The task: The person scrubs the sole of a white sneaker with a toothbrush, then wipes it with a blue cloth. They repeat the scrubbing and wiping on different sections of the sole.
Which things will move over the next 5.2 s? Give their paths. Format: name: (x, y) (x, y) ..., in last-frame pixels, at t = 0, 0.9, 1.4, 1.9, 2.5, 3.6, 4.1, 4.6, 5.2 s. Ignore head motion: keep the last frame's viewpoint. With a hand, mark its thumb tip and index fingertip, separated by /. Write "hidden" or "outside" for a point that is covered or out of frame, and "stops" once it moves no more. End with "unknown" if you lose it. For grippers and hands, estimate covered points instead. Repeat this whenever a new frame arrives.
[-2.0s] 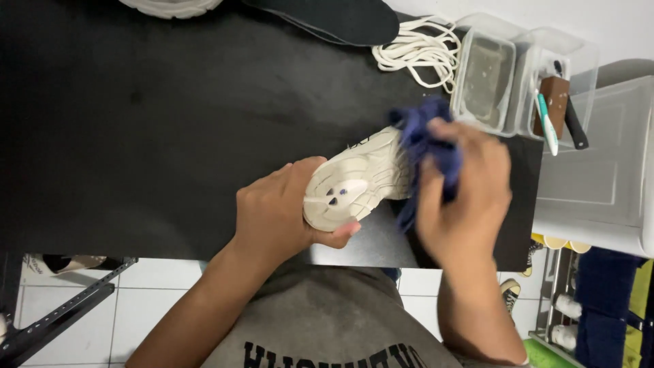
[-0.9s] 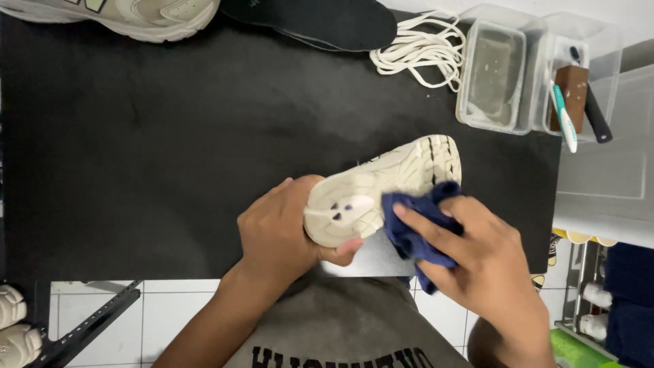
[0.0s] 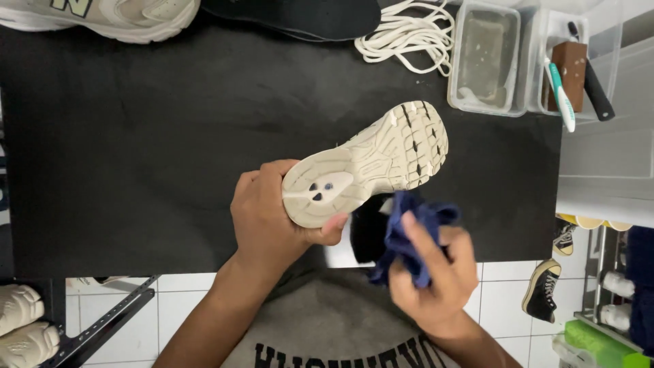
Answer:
blue cloth: (411, 237) (386, 239) (374, 232) (390, 219) (342, 233) (346, 230) (353, 220) (359, 215) (335, 237)
left hand: (349, 220)/(296, 172) (346, 220)/(295, 172) (348, 221)/(314, 158) (356, 230)/(318, 164) (325, 210)/(318, 172) (340, 221)/(322, 164) (350, 235)/(320, 165) (355, 242)/(319, 167) (323, 222)/(321, 169)
right hand: (411, 258)/(410, 222) (390, 237)/(373, 217) (372, 239)/(355, 218) (377, 239)/(371, 216) (332, 293)/(317, 242) (342, 265)/(331, 220) (340, 249)/(335, 215) (355, 240)/(339, 206) (331, 254)/(320, 227)

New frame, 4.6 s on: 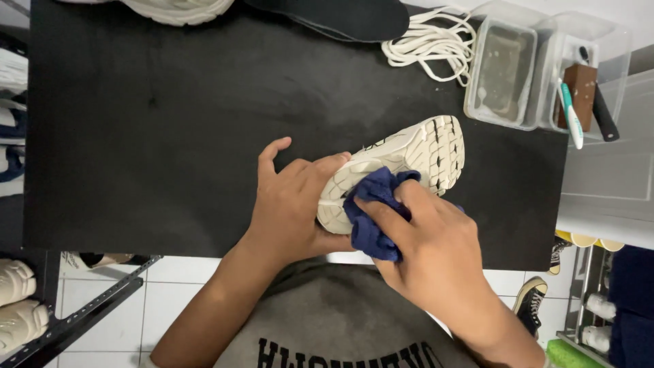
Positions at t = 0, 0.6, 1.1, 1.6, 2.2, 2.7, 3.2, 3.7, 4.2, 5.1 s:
blue cloth: (378, 211) (354, 231) (482, 173) (484, 222) (505, 179) (507, 171) (510, 180) (521, 189) stops
white and teal toothbrush: (569, 109) (569, 109) (569, 109) (569, 109) (569, 109) (569, 109) (569, 109) (569, 109) (572, 118) (574, 137)
left hand: (375, 235)/(347, 159) (344, 214)/(348, 162) (374, 221)/(352, 156) (368, 219)/(350, 156) (369, 219)/(344, 160) (367, 220)/(342, 159) (368, 221)/(343, 162) (369, 221)/(342, 164) (366, 219)/(339, 161) (360, 206)/(346, 155)
right hand: (375, 233)/(363, 199) (350, 245)/(343, 217) (483, 173)/(481, 148) (484, 231)/(499, 211) (493, 191)/(489, 162) (501, 193)/(507, 151) (498, 183)/(515, 156) (598, 117)/(633, 101) (577, 140)/(588, 148) (577, 156)/(579, 153)

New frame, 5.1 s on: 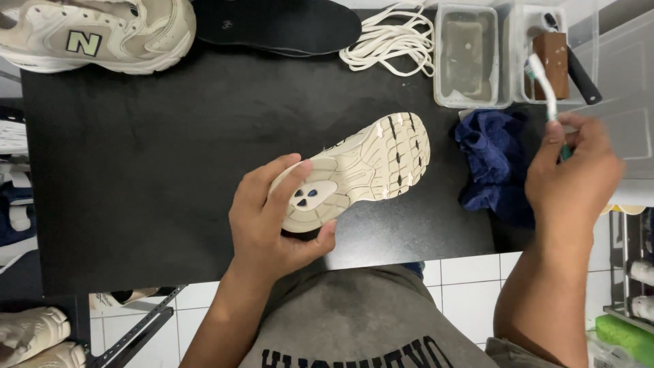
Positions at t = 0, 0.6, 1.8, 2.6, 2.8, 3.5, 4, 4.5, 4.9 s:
white and teal toothbrush: (551, 106) (542, 117) (406, 130) (402, 130) (418, 166) (399, 155) (402, 170) (406, 188) (416, 199)
left hand: (332, 213)/(308, 168) (347, 208)/(307, 168) (342, 204)/(308, 170) (340, 207)/(312, 169) (339, 208)/(314, 171) (346, 209)/(316, 174) (345, 206)/(313, 172) stops
right hand: (557, 126)/(559, 121) (560, 140)/(542, 156) (421, 163)/(413, 131) (416, 166)/(411, 132) (434, 207)/(430, 174) (423, 191)/(408, 164) (417, 203)/(404, 196) (419, 222)/(420, 197) (430, 226)/(426, 202)

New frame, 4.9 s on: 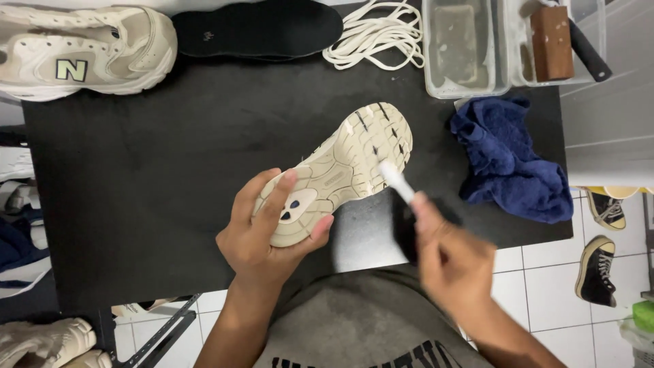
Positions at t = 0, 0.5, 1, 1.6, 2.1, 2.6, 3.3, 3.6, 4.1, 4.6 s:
white and teal toothbrush: (411, 197) (386, 194) (377, 184) (381, 203) (384, 205) (388, 183) (402, 157) (395, 131) (391, 127) (397, 136)
left hand: (331, 207)/(290, 177) (330, 205)/(292, 175) (331, 206)/(293, 175) (330, 206)/(288, 175) (330, 206)/(291, 175) (330, 206)/(290, 173) (331, 207)/(289, 174) (335, 213)/(302, 183) (335, 213)/(302, 182) (323, 213)/(295, 173)
right hand: (427, 225)/(421, 201) (400, 227)/(396, 199) (391, 220)/(388, 192) (396, 241)/(389, 214) (400, 240)/(394, 214) (405, 218)/(401, 189) (421, 190)/(414, 161) (412, 165)/(405, 135) (414, 163)/(400, 128) (415, 169)/(404, 152)

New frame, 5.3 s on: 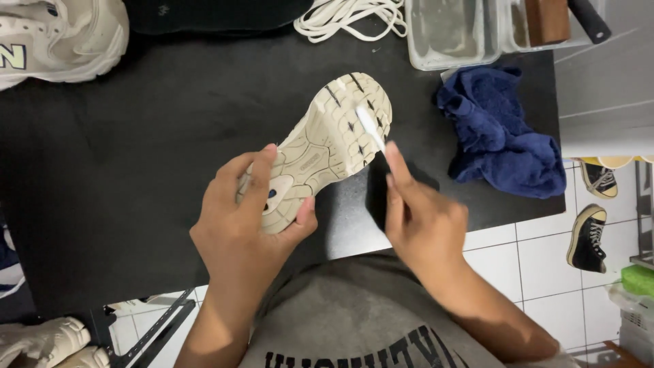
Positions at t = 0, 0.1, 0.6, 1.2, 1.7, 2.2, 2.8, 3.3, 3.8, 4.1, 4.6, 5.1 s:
white and teal toothbrush: (381, 145) (391, 171) (375, 137) (386, 152) (368, 103) (367, 156) (375, 194) (372, 116) (375, 120) (391, 165) (351, 111) (397, 154)
right hand: (398, 181)/(394, 152) (403, 207)/(402, 179) (393, 178)/(388, 141) (408, 194)/(398, 154) (395, 139)/(375, 100) (395, 193)/(375, 155) (400, 232)/(384, 207) (392, 150)/(381, 114) (396, 156)/(387, 154) (408, 205)/(403, 174) (370, 138)/(362, 113) (418, 187)/(417, 169)

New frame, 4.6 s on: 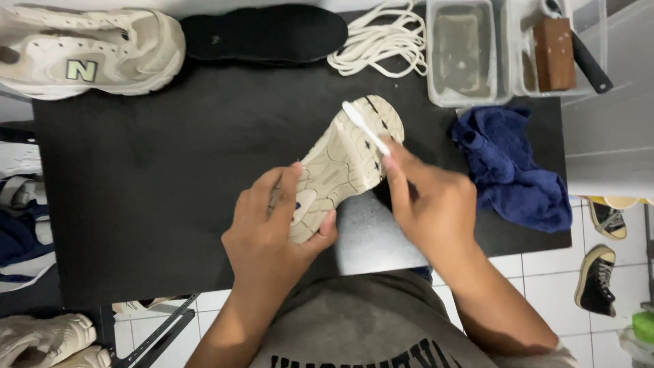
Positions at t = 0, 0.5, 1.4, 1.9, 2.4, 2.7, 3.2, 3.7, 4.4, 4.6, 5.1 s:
white and teal toothbrush: (375, 138) (413, 179) (397, 181) (391, 188) (401, 184) (408, 164) (397, 155) (401, 146) (416, 192) (413, 178) (367, 144)
left hand: (325, 204)/(296, 170) (321, 200)/(291, 165) (320, 202)/(294, 168) (313, 196)/(286, 162) (315, 197)/(286, 160) (320, 199)/(290, 166) (324, 202)/(293, 169) stops
right hand: (391, 163)/(385, 140) (431, 211)/(431, 194) (414, 211)/(414, 194) (414, 216)/(413, 203) (415, 211)/(417, 200) (422, 188)/(419, 185) (412, 180)/(412, 173) (415, 165)/(419, 163) (429, 223)/(431, 213) (428, 199)/(430, 209) (380, 170)/(382, 146)

